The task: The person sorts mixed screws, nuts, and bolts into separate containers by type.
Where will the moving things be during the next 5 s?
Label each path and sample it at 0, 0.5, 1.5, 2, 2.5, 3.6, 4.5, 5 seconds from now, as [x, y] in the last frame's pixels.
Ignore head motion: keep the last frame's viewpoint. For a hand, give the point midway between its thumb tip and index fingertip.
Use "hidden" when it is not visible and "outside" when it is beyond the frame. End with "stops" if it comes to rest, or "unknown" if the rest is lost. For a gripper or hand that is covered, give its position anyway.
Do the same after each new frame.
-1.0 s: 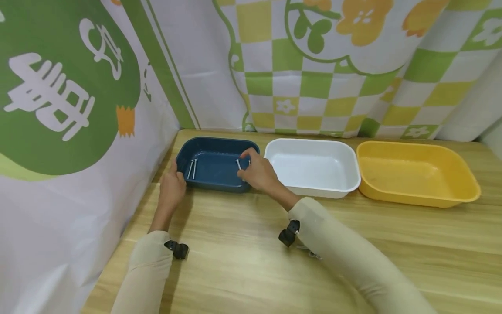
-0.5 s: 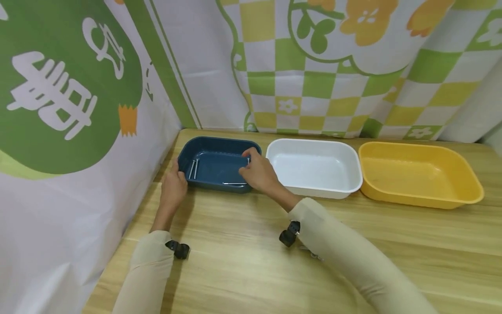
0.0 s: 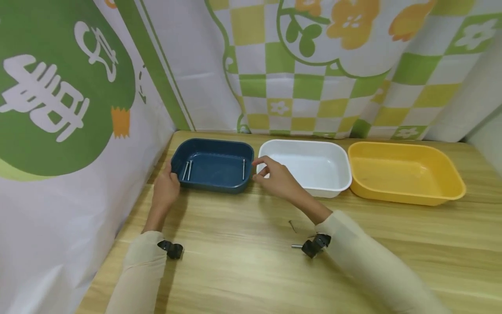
long silver bolt: [297, 247] [297, 247] [297, 247] [297, 247] [297, 247] [306, 248] [305, 243] [285, 220]
small screw: hidden [317, 235] [317, 235] [317, 235] [311, 233] [296, 223] stops
right hand: [257, 170] [287, 181] [326, 220] [325, 237] [312, 242] [310, 247] [309, 242] [290, 217]

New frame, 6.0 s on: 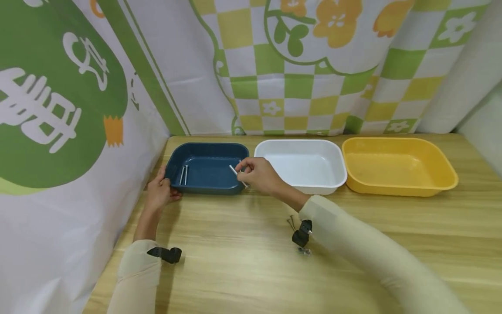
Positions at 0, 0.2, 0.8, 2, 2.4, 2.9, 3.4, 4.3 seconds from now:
long silver bolt: [238, 176] [232, 174] [228, 173] [229, 180] stops
left hand: [170, 171] [171, 172] [171, 171] [170, 173] [167, 174] [227, 180] [261, 175] [263, 167]
right hand: [241, 174] [235, 172] [231, 170] [275, 164] [307, 172] [332, 186] [335, 202] [336, 219]

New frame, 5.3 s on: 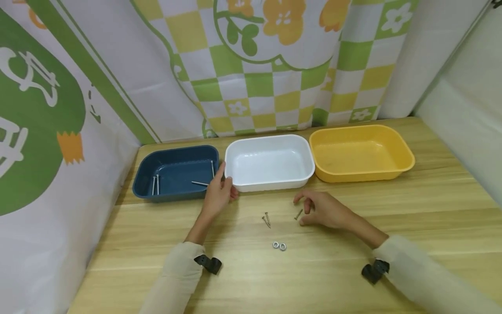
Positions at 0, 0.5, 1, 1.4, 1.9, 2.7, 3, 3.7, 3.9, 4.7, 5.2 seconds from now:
small screw: [298, 215] [298, 214] [296, 216] [295, 216] [290, 213] [277, 181] [274, 177] [276, 175] [278, 173] [286, 163] [292, 156]
right hand: [299, 212] [299, 215] [297, 217] [297, 218] [293, 214] [281, 184] [277, 178] [278, 177] [279, 176] [289, 177] [291, 199]

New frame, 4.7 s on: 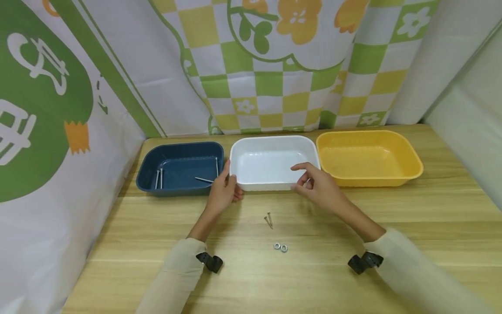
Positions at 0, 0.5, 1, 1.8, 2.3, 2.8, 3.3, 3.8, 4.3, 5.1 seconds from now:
small screw: [270, 218] [270, 218] [270, 218] [270, 218] [271, 220] [270, 220] [271, 221] [269, 219] [272, 202] [293, 171]
right hand: [295, 179] [295, 201] [285, 211] [274, 219] [273, 221] [273, 222] [273, 223] [273, 218] [275, 202] [298, 171]

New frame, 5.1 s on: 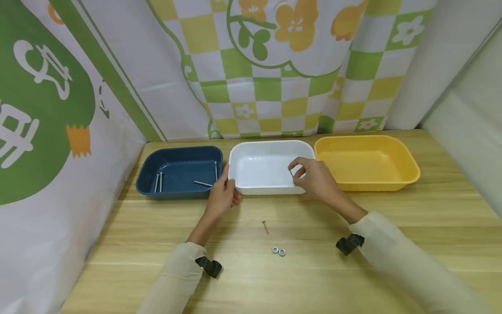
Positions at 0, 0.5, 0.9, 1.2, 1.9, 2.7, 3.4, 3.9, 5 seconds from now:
small screw: [266, 227] [266, 227] [266, 227] [266, 227] [266, 227] [266, 227] [263, 227] [262, 228] [273, 188]
right hand: [296, 174] [297, 174] [291, 179] [286, 195] [283, 205] [269, 219] [267, 227] [266, 228] [277, 188]

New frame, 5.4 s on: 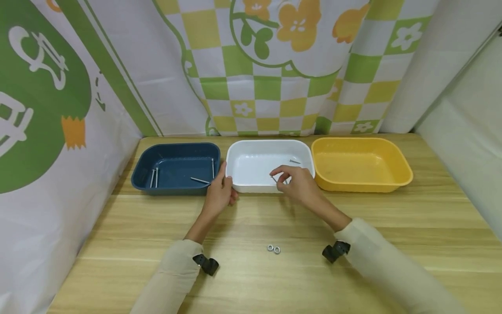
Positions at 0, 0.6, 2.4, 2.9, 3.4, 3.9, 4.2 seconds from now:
left hand: [232, 168] [232, 168] [243, 200] [258, 229] [273, 242] [275, 247] [276, 247]
right hand: [278, 179] [281, 174] [413, 152] [415, 159] [411, 161] stops

